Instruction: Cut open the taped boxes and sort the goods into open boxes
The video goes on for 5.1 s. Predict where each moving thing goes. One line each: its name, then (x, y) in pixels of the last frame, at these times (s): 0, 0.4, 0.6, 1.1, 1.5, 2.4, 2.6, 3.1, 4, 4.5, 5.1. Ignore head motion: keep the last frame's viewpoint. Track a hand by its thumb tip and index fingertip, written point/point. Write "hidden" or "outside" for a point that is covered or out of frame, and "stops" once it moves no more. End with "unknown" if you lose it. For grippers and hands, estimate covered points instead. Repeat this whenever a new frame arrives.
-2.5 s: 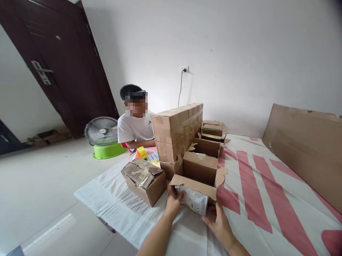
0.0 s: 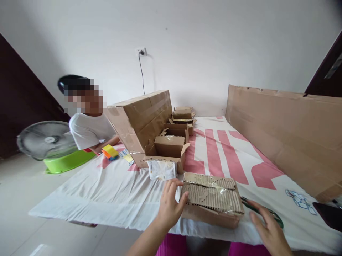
taped box with corrugated top: (211, 199) (213, 198) (212, 199) (213, 200) (212, 199) (215, 202) (215, 202) (214, 202) (215, 202) stops
green utility knife: (263, 211) (260, 211) (261, 212) (253, 201) (235, 196) (226, 190) (229, 189) (215, 190) (235, 190) (219, 194) (220, 195)
left hand: (187, 191)/(185, 188) (191, 191)/(188, 193) (194, 194)/(190, 192) (196, 197)/(199, 192) (194, 204)/(198, 194) (201, 212)/(205, 197) (201, 212)/(206, 198) (204, 218)/(206, 203) (204, 203)/(205, 200) (200, 209)/(206, 207) (200, 208)/(207, 207)
right hand: (248, 213)/(246, 202) (249, 208)/(247, 200) (249, 208)/(247, 200) (256, 203)/(252, 199) (229, 200)/(225, 187) (223, 194)/(224, 195) (223, 195)/(221, 191) (217, 196)/(216, 193) (238, 193)/(229, 185) (228, 193)/(224, 195) (238, 195)/(226, 194)

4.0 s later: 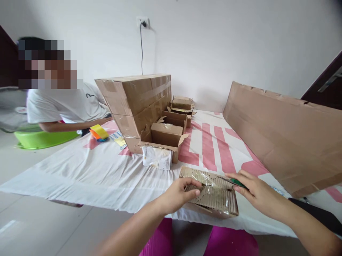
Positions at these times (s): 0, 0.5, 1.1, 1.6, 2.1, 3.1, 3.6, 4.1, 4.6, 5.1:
taped box with corrugated top: (208, 192) (208, 194) (209, 194) (216, 199) (218, 201) (214, 199) (213, 200) (213, 200) (216, 213) (218, 215)
green utility knife: (235, 182) (218, 184) (219, 186) (234, 191) (238, 188) (245, 205) (246, 206) (250, 212) (240, 210) (236, 215)
left hand: (201, 192)/(201, 189) (195, 197)/(201, 196) (195, 196)/(203, 196) (204, 202)/(206, 200) (203, 182)/(212, 191) (217, 208)/(223, 200) (218, 206)/(211, 196) (210, 200)/(214, 195) (216, 206)/(223, 214) (219, 208)/(224, 211)
right hand: (234, 185)/(225, 177) (224, 185)/(220, 187) (233, 187)/(222, 185) (242, 191)/(237, 192) (242, 191)/(239, 192) (232, 197)/(236, 205) (230, 192)/(231, 199) (234, 190)/(232, 203) (237, 212)/(237, 217) (240, 221)/(237, 225)

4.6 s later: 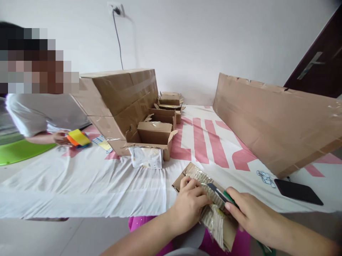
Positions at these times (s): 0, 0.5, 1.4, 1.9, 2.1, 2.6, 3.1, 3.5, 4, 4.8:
taped box with corrugated top: (207, 205) (209, 206) (207, 203) (207, 203) (208, 204) (209, 200) (202, 200) (201, 199) (204, 195) (202, 196)
green utility knife: (229, 198) (226, 204) (220, 199) (218, 197) (223, 203) (226, 197) (213, 187) (208, 182) (214, 156) (214, 157)
left hand: (207, 198)/(214, 204) (209, 200)/(214, 201) (207, 198)/(214, 199) (208, 197)/(214, 198) (208, 197)/(214, 198) (206, 194)/(211, 195) (198, 200)/(203, 201) (199, 195)/(205, 198) (188, 206)/(195, 211) (187, 224)/(191, 221)
right hand: (226, 200)/(226, 206) (229, 209)/(227, 212) (230, 210)/(223, 209) (230, 211)/(222, 205) (238, 215)/(226, 209) (237, 208)/(232, 209) (218, 193)/(215, 186) (210, 188)/(203, 180) (210, 162)/(211, 163) (210, 165)/(210, 159)

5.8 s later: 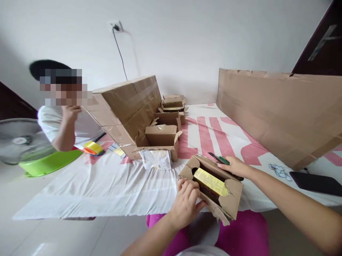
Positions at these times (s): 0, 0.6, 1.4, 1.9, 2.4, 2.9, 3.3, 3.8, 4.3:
taped box with corrugated top: (212, 189) (212, 187) (214, 187) (215, 189) (223, 189) (225, 187) (227, 186) (210, 190) (205, 185)
yellow snack carton: (211, 183) (211, 183) (211, 183) (218, 188) (233, 190) (235, 188) (230, 189) (213, 190) (216, 175)
small blue-edged label sticker: hidden hidden hidden hidden (197, 183) (198, 179) (194, 176) (175, 181) (168, 179)
left hand: (206, 199)/(202, 196) (192, 180)/(190, 164) (185, 179)/(196, 167) (197, 197)/(199, 172) (198, 171)/(192, 166) (198, 187)/(192, 173) (192, 181)/(194, 180) (175, 181)/(174, 183) (168, 178)/(166, 181)
right hand: (218, 164)/(216, 162) (235, 176)/(232, 172) (241, 192)/(239, 192) (236, 195)/(232, 184) (246, 197)/(241, 184) (245, 198)/(242, 184) (243, 197)/(237, 183) (230, 197)/(225, 183) (230, 185)/(232, 171)

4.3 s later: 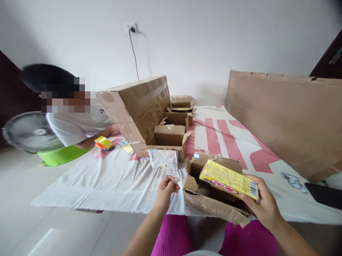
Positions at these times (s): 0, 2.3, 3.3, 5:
taped box with corrugated top: (215, 189) (217, 187) (182, 171) hidden
yellow snack carton: (229, 181) (225, 188) (228, 160) hidden
small blue-edged label sticker: (176, 180) (298, 183) hidden hidden
left hand: (176, 179)/(174, 181) (216, 210)/(226, 214) (184, 188)/(186, 184) unknown
right hand: (242, 192)/(244, 177) (302, 186)/(296, 183) (245, 172)/(245, 159) unknown

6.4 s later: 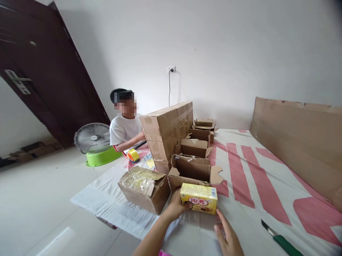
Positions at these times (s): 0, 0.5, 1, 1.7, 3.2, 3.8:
taped box with corrugated top: (192, 172) (192, 165) (191, 159) (191, 159) (195, 162) (195, 162)
yellow snack carton: (199, 198) (195, 188) (192, 180) (193, 183) (187, 181) (187, 181)
brown box with glossy yellowish tape: (144, 188) (144, 188) (144, 188) (144, 188) (231, 240) (245, 254)
right hand: (217, 225)/(215, 210) (216, 227)/(213, 212) (216, 228)/(213, 215) (215, 229)/(211, 218) (261, 220)/(250, 215) (295, 255)/(290, 241)

